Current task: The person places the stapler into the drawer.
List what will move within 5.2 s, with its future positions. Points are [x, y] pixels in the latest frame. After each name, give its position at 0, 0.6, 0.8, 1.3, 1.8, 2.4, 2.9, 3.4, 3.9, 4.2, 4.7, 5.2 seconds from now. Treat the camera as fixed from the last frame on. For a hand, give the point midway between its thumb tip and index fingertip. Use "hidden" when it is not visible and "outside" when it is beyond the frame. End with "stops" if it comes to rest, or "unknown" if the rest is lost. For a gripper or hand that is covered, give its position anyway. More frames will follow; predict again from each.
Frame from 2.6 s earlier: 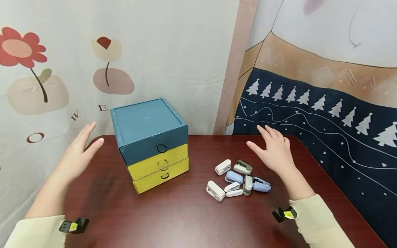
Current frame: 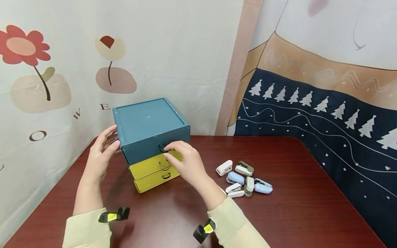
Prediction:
teal drawer with black loop handle: [156, 144] [158, 146] [159, 148] [162, 155] [167, 163] [172, 172] [174, 174] stops
right hand: [158, 153] [160, 157] [162, 161] [167, 170] [173, 179] [180, 190] [182, 194] [188, 188] [208, 181] [215, 184] [215, 187] [213, 191]

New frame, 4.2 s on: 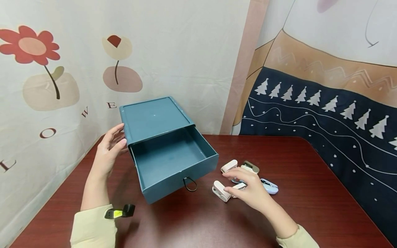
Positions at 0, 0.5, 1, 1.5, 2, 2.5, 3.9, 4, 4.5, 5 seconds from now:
pale pink mini stapler: [221, 191] [221, 191] [221, 190] [221, 190] [223, 186] [226, 183] [232, 158] [231, 155] [215, 140] [200, 140]
right hand: [219, 184] [219, 187] [217, 191] [216, 191] [217, 188] [220, 183] [227, 159] [227, 156] [211, 141] [195, 139]

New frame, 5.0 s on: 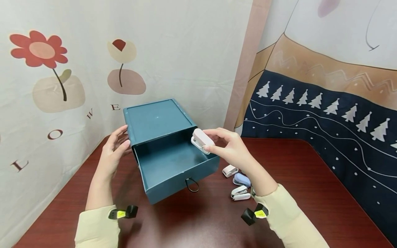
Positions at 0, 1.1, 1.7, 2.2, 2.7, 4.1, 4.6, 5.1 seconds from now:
pale pink mini stapler: [202, 141] [197, 162] stops
olive and white mini stapler: [250, 170] [250, 170] [250, 170] [250, 170] [250, 170] [251, 171] [252, 167] [250, 162]
right hand: [198, 140] [204, 143] [227, 150] [239, 154] [244, 159] [245, 169] [247, 167] [245, 161]

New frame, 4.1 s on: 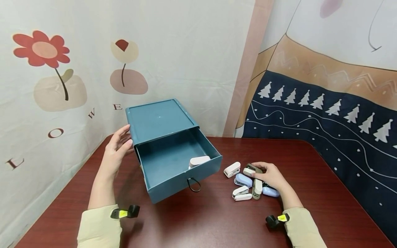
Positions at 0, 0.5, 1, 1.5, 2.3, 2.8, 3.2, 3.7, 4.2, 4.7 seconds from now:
olive and white mini stapler: [252, 171] [253, 168] [252, 162] [249, 156] [238, 147] [219, 140] [204, 138] [197, 142] [197, 147] [196, 154]
right hand: [246, 170] [248, 167] [247, 161] [243, 155] [233, 145] [214, 138] [198, 136] [192, 140] [190, 146] [195, 140]

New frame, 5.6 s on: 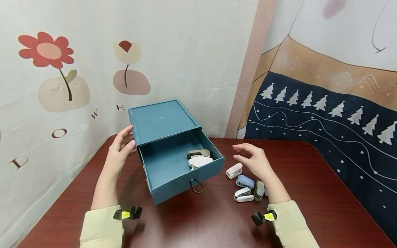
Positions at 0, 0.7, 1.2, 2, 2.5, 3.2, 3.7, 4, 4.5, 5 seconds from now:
pale pink mini stapler: [234, 171] [234, 171] [234, 171] [236, 170] [237, 163] [236, 151] [234, 140] [229, 135] [208, 138] [192, 147]
right hand: [229, 152] [232, 164] [231, 167] [232, 168] [234, 161] [234, 149] [233, 138] [228, 132] [207, 136] [189, 144]

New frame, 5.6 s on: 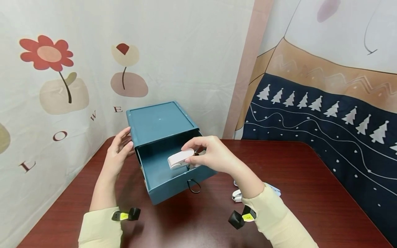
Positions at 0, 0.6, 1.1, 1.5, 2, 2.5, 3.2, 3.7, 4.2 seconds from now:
teal drawer with black loop handle: [183, 176] [183, 176] [183, 176] [183, 176] [183, 176] [183, 175] [178, 164] [170, 150] [167, 145]
right hand: [178, 156] [174, 162] [175, 157] [186, 159] [196, 175] [189, 194] [181, 180] [171, 161] [167, 154]

